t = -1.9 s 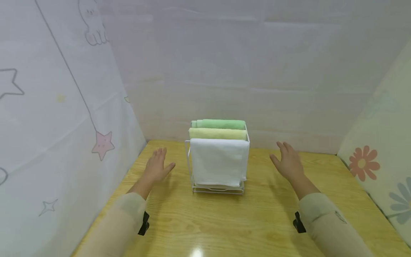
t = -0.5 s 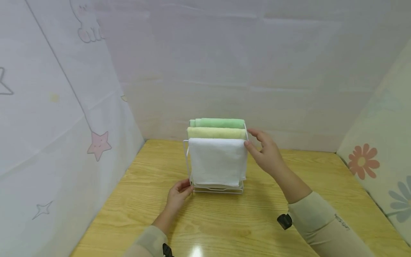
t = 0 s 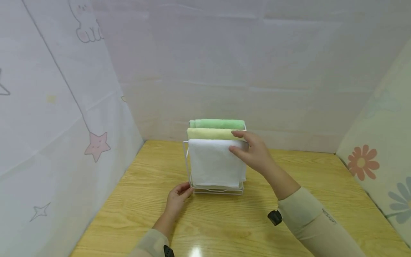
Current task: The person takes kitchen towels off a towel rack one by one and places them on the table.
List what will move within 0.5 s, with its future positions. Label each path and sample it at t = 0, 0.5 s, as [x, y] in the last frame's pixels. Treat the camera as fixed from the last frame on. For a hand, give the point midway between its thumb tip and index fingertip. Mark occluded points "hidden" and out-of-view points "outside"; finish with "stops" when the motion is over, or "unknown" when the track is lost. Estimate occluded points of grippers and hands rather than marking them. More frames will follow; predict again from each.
right hand: [225, 141] [214, 142]

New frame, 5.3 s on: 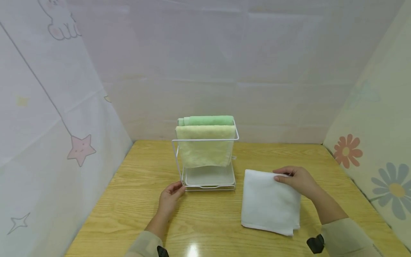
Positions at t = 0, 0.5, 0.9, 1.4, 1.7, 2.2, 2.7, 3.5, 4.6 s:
white towel: [271, 201] [269, 196] [268, 196] [266, 196] [266, 196] [268, 195] [271, 191] [294, 176] [308, 167]
right hand: [268, 175] [264, 171] [264, 170] [257, 182] [255, 187] [240, 206] [241, 206] [269, 189] [285, 180]

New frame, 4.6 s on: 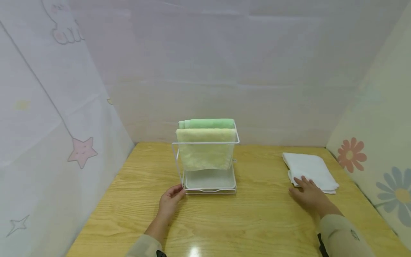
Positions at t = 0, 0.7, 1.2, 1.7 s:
right hand: [287, 184] [282, 162] [261, 138] [230, 121]

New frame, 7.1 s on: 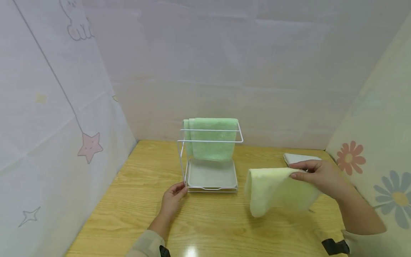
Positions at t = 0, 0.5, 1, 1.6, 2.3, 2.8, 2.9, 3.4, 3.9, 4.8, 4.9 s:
yellow towel: [283, 189] [280, 204] [273, 200] [270, 198] [269, 198] [269, 197] [269, 197] [270, 189] [269, 174] [269, 167] [269, 167]
right hand: [284, 170] [282, 185] [271, 179] [264, 175] [264, 179] [254, 200] [253, 202] [253, 197] [255, 182] [254, 173] [254, 173]

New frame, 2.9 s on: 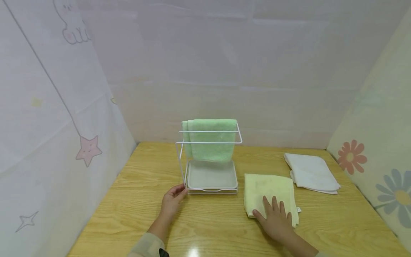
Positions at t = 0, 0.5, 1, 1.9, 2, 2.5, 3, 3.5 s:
yellow towel: [270, 198] [270, 190] [269, 175] [269, 168] [268, 168] [262, 168] stops
right hand: [253, 203] [253, 198] [255, 183] [255, 174] [255, 174] [253, 161] [244, 128] [227, 116]

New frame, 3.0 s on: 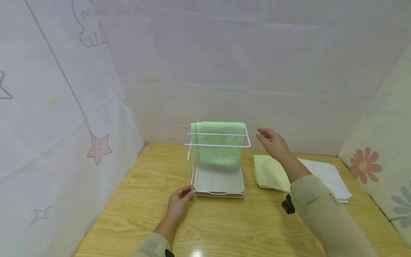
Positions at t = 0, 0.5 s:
right hand: [252, 131] [235, 119]

